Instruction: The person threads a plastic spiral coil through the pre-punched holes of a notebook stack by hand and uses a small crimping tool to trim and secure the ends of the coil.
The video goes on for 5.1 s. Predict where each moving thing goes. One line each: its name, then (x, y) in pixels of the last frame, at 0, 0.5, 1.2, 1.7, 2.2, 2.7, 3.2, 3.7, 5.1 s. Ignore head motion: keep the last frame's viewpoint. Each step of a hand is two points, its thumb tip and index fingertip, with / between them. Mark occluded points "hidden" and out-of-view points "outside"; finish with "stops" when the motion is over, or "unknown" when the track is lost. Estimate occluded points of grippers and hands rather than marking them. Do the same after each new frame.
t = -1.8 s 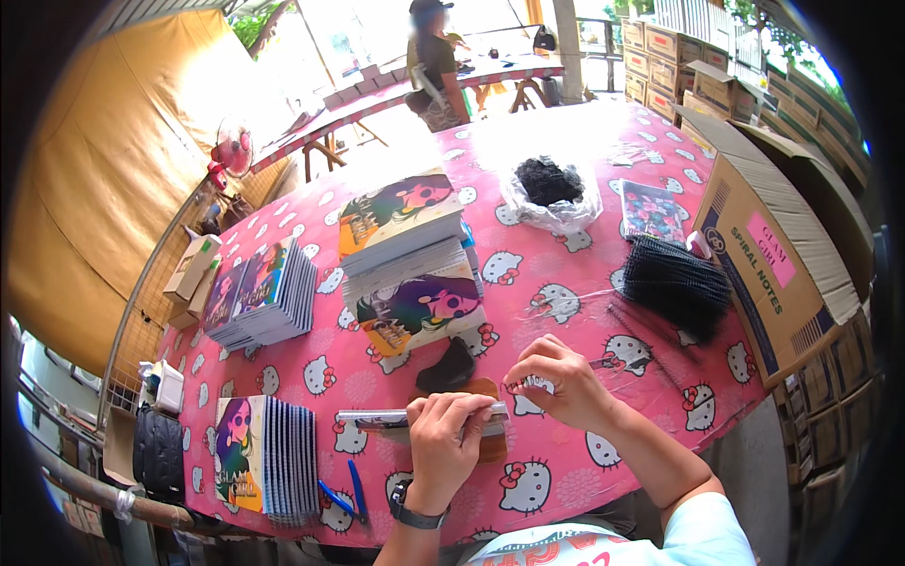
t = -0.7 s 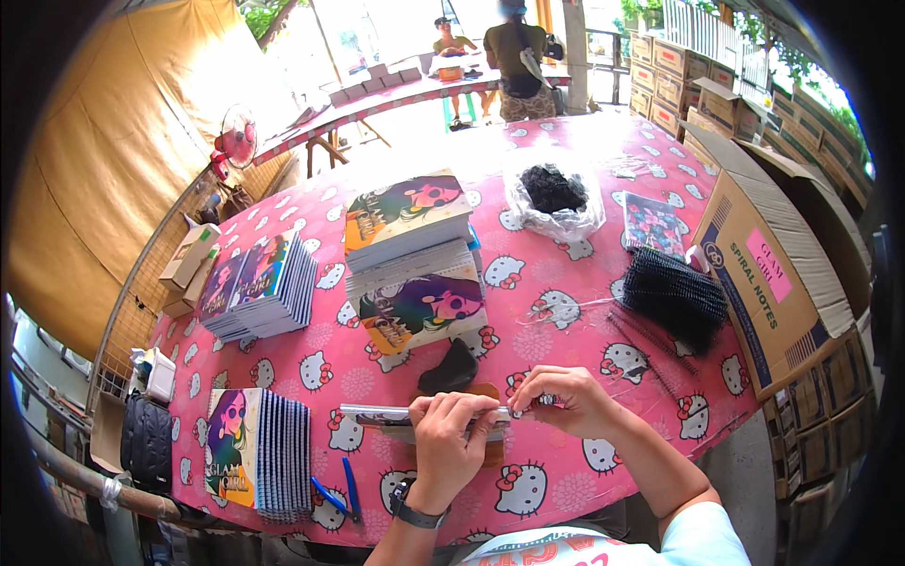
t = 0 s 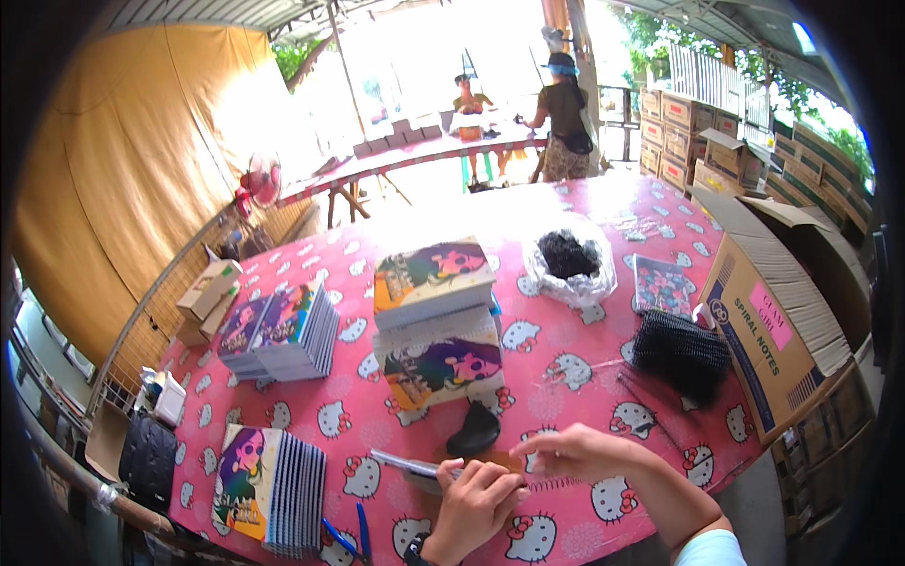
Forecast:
Glam Girl notebook: (436, 475) (433, 476) (432, 477) (441, 474) (449, 471) (455, 476) (464, 479) (466, 484) (490, 493)
black rubber pad: (475, 432) (476, 435) (541, 454) (516, 479) (504, 453) (485, 444) (477, 436) (463, 440) (487, 420)
black spiral coil: (549, 483) (553, 484) (560, 486) (550, 485) (539, 483) (531, 476) (522, 475) (494, 476) (490, 462)
left hand: (527, 493)/(521, 479) (520, 488)/(521, 486) (518, 491)/(517, 493) (500, 490)/(484, 457) (490, 479)/(460, 439) (423, 457)/(405, 433) (426, 462)/(408, 437) (417, 459)/(411, 443) (482, 471)/(476, 455)
right hand: (536, 470)/(516, 452) (481, 451)/(473, 418) (562, 454)/(535, 441) (543, 485)/(515, 476) (517, 450)/(521, 447) (510, 441)/(504, 441) (489, 431)/(489, 428) (473, 432)/(463, 432) (490, 478)/(493, 456)

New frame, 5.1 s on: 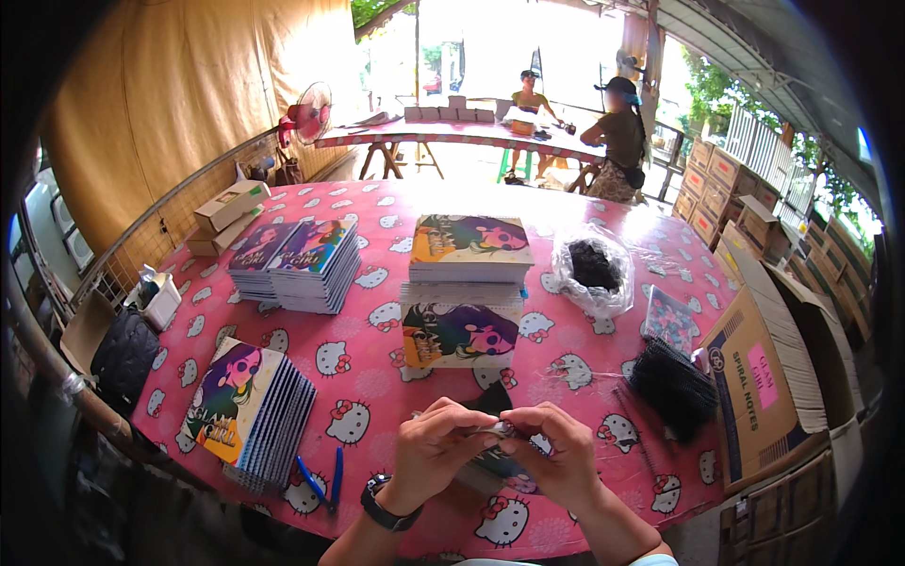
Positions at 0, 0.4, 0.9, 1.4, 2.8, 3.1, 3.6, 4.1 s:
Glam Girl notebook: (495, 460) (495, 468) (206, 351) (168, 402) (239, 409) (232, 404) (238, 406) (236, 396)
black spiral coil: (502, 429) (491, 439) (140, 323) (152, 360) (248, 410) (236, 409) (254, 412) (271, 404)
left hand: (489, 437)/(490, 420) (500, 441)/(497, 430) (128, 416)/(127, 396) (84, 369)/(85, 363) (263, 373)/(269, 352) (258, 362)/(260, 349) (277, 380)/(272, 334) (357, 431)/(345, 377)
right hand: (498, 444)/(509, 422) (505, 445)/(513, 432) (608, 401)/(609, 384) (585, 419)/(589, 411) (523, 452)/(523, 440) (524, 451)/(526, 439) (525, 448)/(526, 437) (491, 317)/(490, 306)

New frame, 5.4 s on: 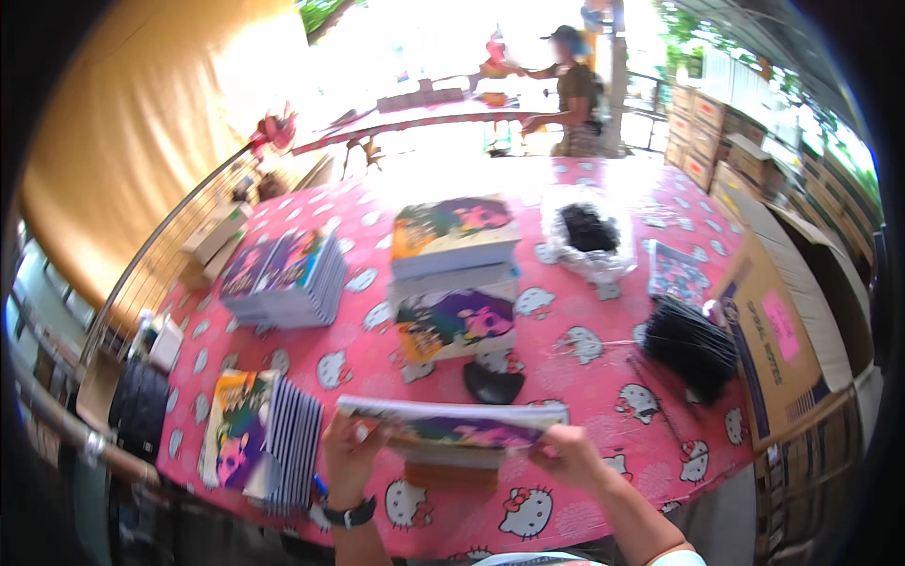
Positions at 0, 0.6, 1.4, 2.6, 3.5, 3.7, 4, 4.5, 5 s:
Glam Girl notebook: (452, 424) (419, 447) (433, 445) (425, 443) (414, 441) (416, 439) (413, 442) (425, 443) (430, 440)
black rubber pad: (493, 383) (493, 383) (493, 383) (487, 400) (562, 429) (557, 425) (525, 429) (504, 444) (486, 434)
black spiral coil: hidden hidden (565, 436) (548, 454) (555, 453) (554, 459) (568, 465) (535, 460) (542, 460)
left hand: (384, 429)/(374, 412) (360, 418)/(357, 403) (521, 454)/(499, 440) (528, 459)/(519, 444) (501, 457)/(502, 440) (502, 455)/(504, 449) (493, 459)/(497, 454) (465, 459)/(463, 420) (455, 449)/(426, 409)
right hand: (528, 451)/(519, 433) (480, 478)/(494, 405) (556, 442)/(543, 425) (505, 384)/(503, 370) (584, 435)/(553, 414) (593, 406)/(546, 409) (546, 425)/(509, 415) (509, 465)/(491, 435) (492, 441)/(479, 418)

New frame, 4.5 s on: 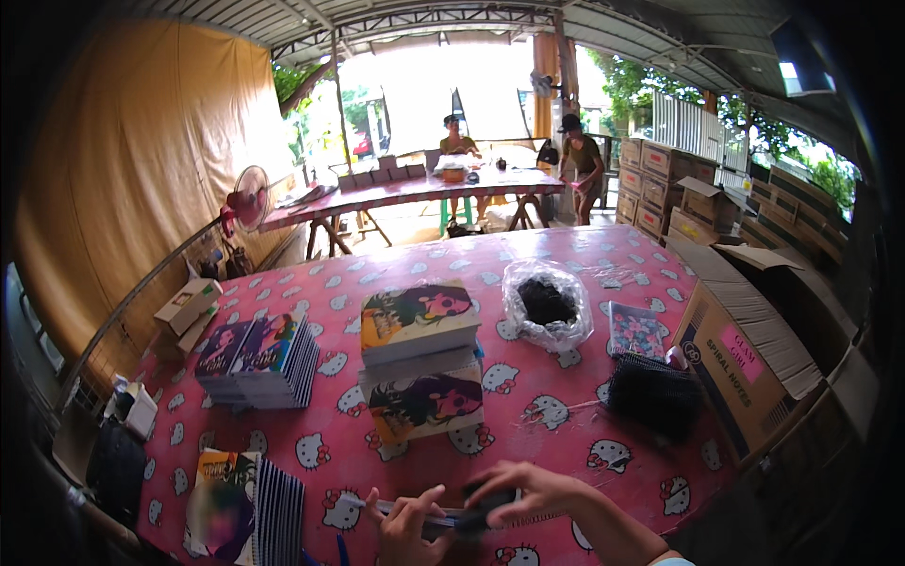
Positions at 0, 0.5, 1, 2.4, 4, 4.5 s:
Glam Girl notebook: (410, 515) (415, 513) (441, 511) (421, 518) (309, 481) (229, 498)
black rubber pad: (485, 509) (467, 503) (447, 475) (392, 479) (465, 465) (465, 465)
black spiral coil: (516, 521) (524, 520) (499, 505) (424, 511) hidden (188, 504)
left hand: (450, 526)/(445, 492) (439, 519)/(409, 484) (400, 511)/(356, 481) (353, 511)/(345, 494) (209, 525)/(214, 508) (191, 536)/(192, 540)
right hand: (492, 528)/(472, 503) (473, 508)/(460, 489) (455, 494)/(448, 484) (391, 498)/(393, 484) (592, 433)/(588, 396) (553, 438)/(548, 426)

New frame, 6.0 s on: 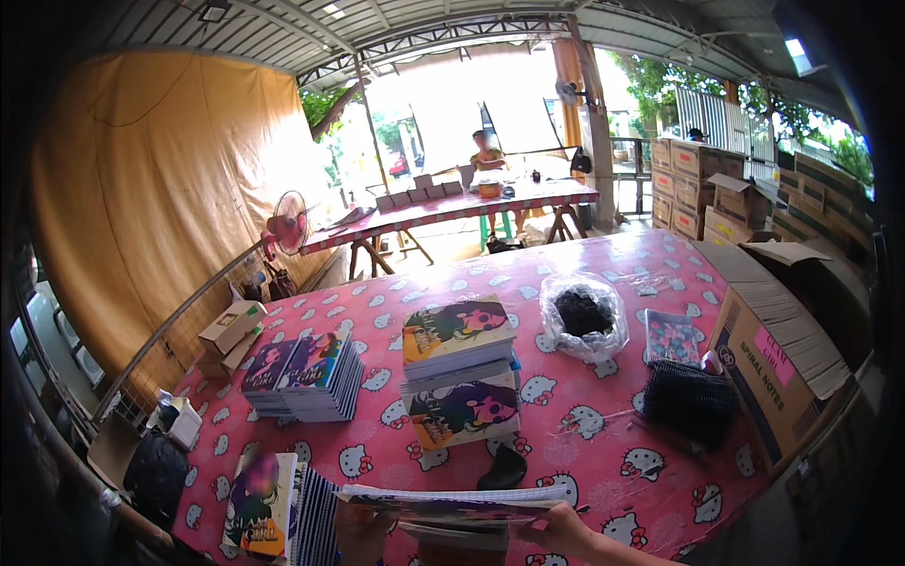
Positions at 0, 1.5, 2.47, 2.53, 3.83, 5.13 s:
Glam Girl notebook: (455, 505) (445, 525) (461, 528) (465, 529) (437, 523) (451, 498)
black spiral coil: hidden hidden hidden hidden (538, 513) (562, 484)
left hand: (392, 512)/(365, 483) (390, 503)/(383, 487) (388, 498)/(398, 493) (384, 497)/(394, 489) (519, 524)/(516, 518) (538, 490)/(534, 483)
right hand: (512, 527)/(506, 510) (511, 524)/(509, 491) (663, 434)/(662, 424) (672, 422)/(668, 407) (543, 515)/(536, 507) (554, 493)/(549, 476)

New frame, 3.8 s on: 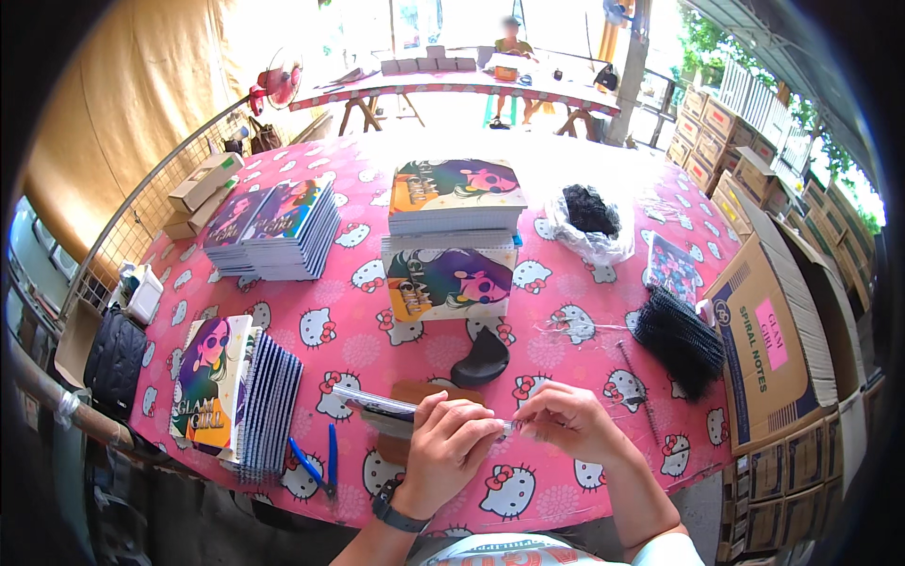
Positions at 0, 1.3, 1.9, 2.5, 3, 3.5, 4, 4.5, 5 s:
Glam Girl notebook: (403, 416) (409, 390) (397, 409) (399, 424) stops
black rubber pad: (481, 359) (481, 359) (481, 359) (481, 359) (481, 359) (481, 359) (503, 375) (555, 414) (529, 396)
black spiral coil: (520, 422) (548, 391) (537, 403) (522, 426) (520, 436) (538, 453) (534, 448) (531, 443) (545, 430)
left hand: (497, 432)/(498, 425) (523, 393)/(519, 384) (511, 412)/(509, 404) (502, 434)/(500, 436) (503, 440)/(500, 434) (492, 451)/(499, 440) (494, 446)/(502, 437) (491, 439)/(496, 429) (492, 437)/(492, 437)
right hand: (526, 426)/(519, 415) (538, 400)/(535, 378) (530, 408)/(527, 394) (518, 440)/(513, 419) (515, 438)/(506, 421) (491, 369)/(495, 328) (487, 400)/(498, 362) (543, 439)/(550, 399) (563, 397)/(522, 384)

